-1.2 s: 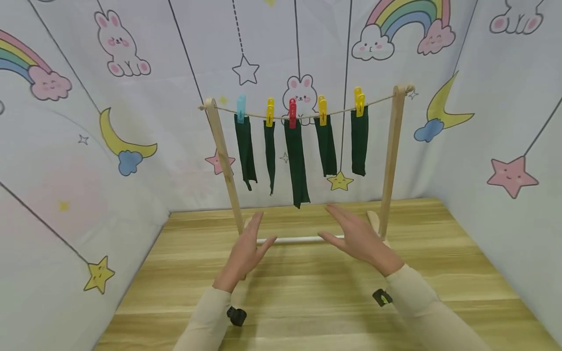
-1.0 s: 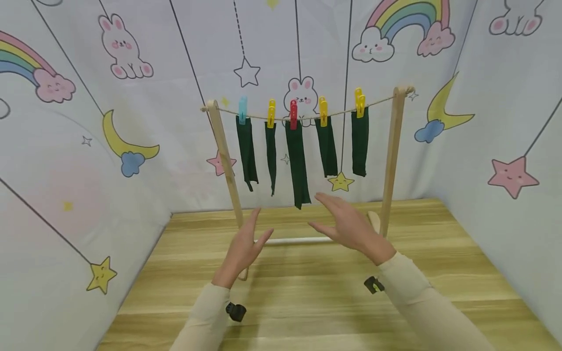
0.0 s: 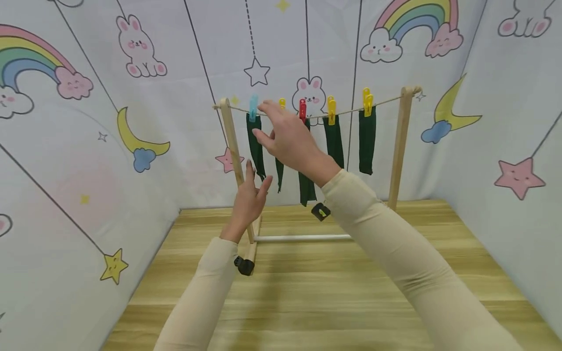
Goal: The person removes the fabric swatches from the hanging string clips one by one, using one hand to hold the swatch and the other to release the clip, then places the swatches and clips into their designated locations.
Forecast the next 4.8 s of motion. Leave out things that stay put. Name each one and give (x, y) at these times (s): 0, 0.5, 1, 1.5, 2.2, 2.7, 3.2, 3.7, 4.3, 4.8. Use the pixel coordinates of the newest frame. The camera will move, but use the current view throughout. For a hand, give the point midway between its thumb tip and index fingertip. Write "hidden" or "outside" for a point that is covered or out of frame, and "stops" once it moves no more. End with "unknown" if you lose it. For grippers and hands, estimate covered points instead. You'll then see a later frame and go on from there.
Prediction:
light blue clothespin: (253, 108) (251, 102) (253, 102) (251, 103) (253, 100) (313, 151) (369, 222) (380, 284) (385, 286) (385, 286)
dark green folded fabric strip: (256, 147) (260, 151) (258, 155) (259, 151) (259, 153) (263, 181) (258, 221) (264, 276) (262, 283) (261, 284)
left hand: (256, 168) (261, 153) (256, 144) (258, 146) (259, 152) (260, 178) (256, 216) (262, 261) (260, 273) (255, 276)
right hand: (253, 122) (245, 101) (245, 102) (243, 107) (245, 101) (305, 153) (358, 217) (369, 276) (372, 281) (373, 283)

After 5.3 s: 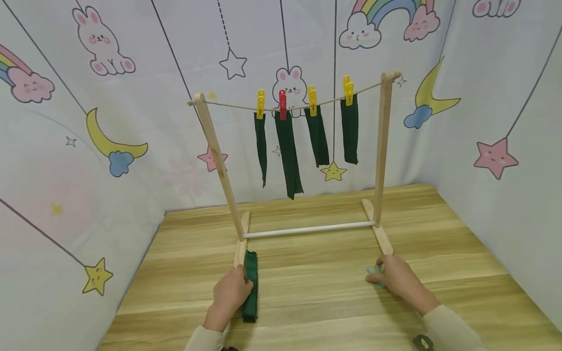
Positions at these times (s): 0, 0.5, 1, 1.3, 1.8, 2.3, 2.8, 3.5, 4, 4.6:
left hand: (244, 279) (244, 264) (247, 227) (247, 202) (252, 181) (253, 166) (254, 159) (249, 147) (253, 144) (253, 138)
right hand: (365, 271) (367, 240) (344, 202) (324, 186) (305, 167) (284, 144) (269, 125) (259, 103) (255, 96) (253, 95)

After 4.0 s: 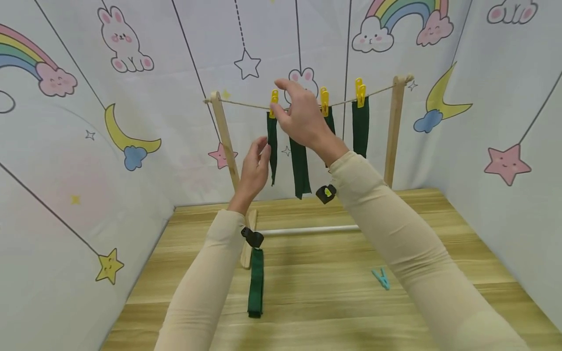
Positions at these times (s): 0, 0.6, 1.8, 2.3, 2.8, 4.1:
yellow clothespin: (274, 103) (274, 103) (273, 105) (272, 109) (270, 101) (303, 146)
narrow tapered dark green fabric strip: (273, 147) (273, 147) (270, 147) (272, 148) (270, 148) (271, 178)
left hand: (264, 142) (265, 137) (268, 142) (269, 143) (267, 143) (269, 171)
right hand: (269, 96) (267, 95) (265, 103) (267, 103) (267, 93) (295, 148)

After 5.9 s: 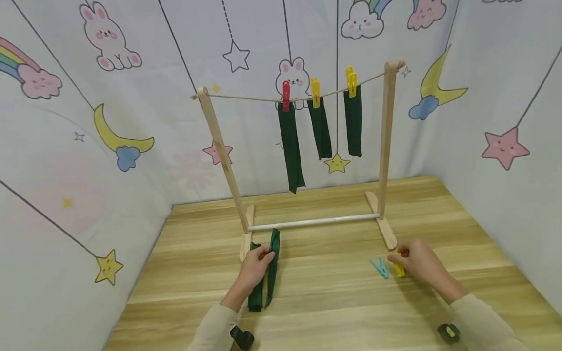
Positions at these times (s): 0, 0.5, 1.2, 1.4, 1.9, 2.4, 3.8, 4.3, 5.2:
narrow tapered dark green fabric strip: (273, 265) (269, 275) (271, 278) stops
left hand: (270, 250) (267, 257) (267, 265) (267, 265) (266, 256) (269, 230) (278, 171) (284, 163) (281, 147)
right hand: (384, 256) (389, 259) (387, 259) (389, 257) (383, 245) (360, 219) (297, 131) (285, 113) (281, 86)

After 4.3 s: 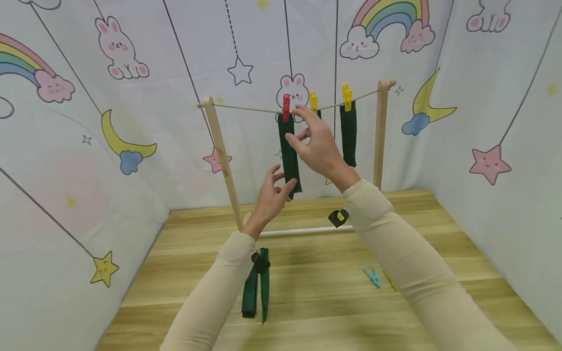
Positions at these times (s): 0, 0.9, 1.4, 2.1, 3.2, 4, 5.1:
long wide dark green fabric strip: (289, 155) (289, 155) (292, 158) (290, 158) (291, 162) (291, 163) (292, 167)
left hand: (283, 170) (281, 155) (287, 162) (286, 165) (288, 168) (284, 159) (284, 160)
right hand: (285, 124) (282, 98) (281, 98) (280, 103) (279, 105) (279, 105) (282, 93)

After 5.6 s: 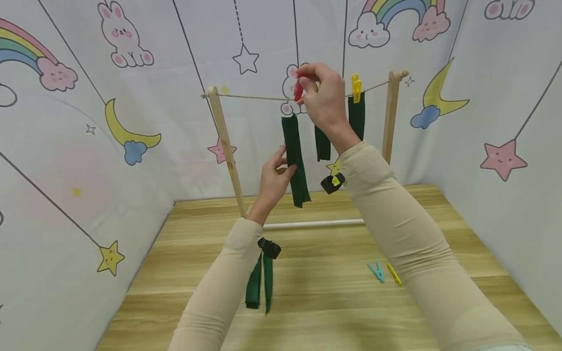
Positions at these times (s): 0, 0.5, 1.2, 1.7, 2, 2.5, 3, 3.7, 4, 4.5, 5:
red clothespin: (299, 91) (302, 91) (315, 120) (337, 149) (353, 168) (373, 195) (385, 224) (407, 261) (410, 271) (412, 275) (412, 276)
long wide dark green fabric strip: (295, 161) (296, 162) (294, 169) (293, 179) (290, 186) (289, 202) (289, 219) (291, 249) (288, 257) (287, 271) (285, 275)
left hand: (288, 154) (289, 154) (285, 163) (285, 172) (283, 178) (280, 188) (279, 204) (280, 230) (279, 237) (279, 248) (277, 252)
right hand: (293, 78) (298, 81) (309, 112) (330, 142) (346, 160) (362, 189) (373, 216) (396, 249) (398, 259) (399, 262) (398, 264)

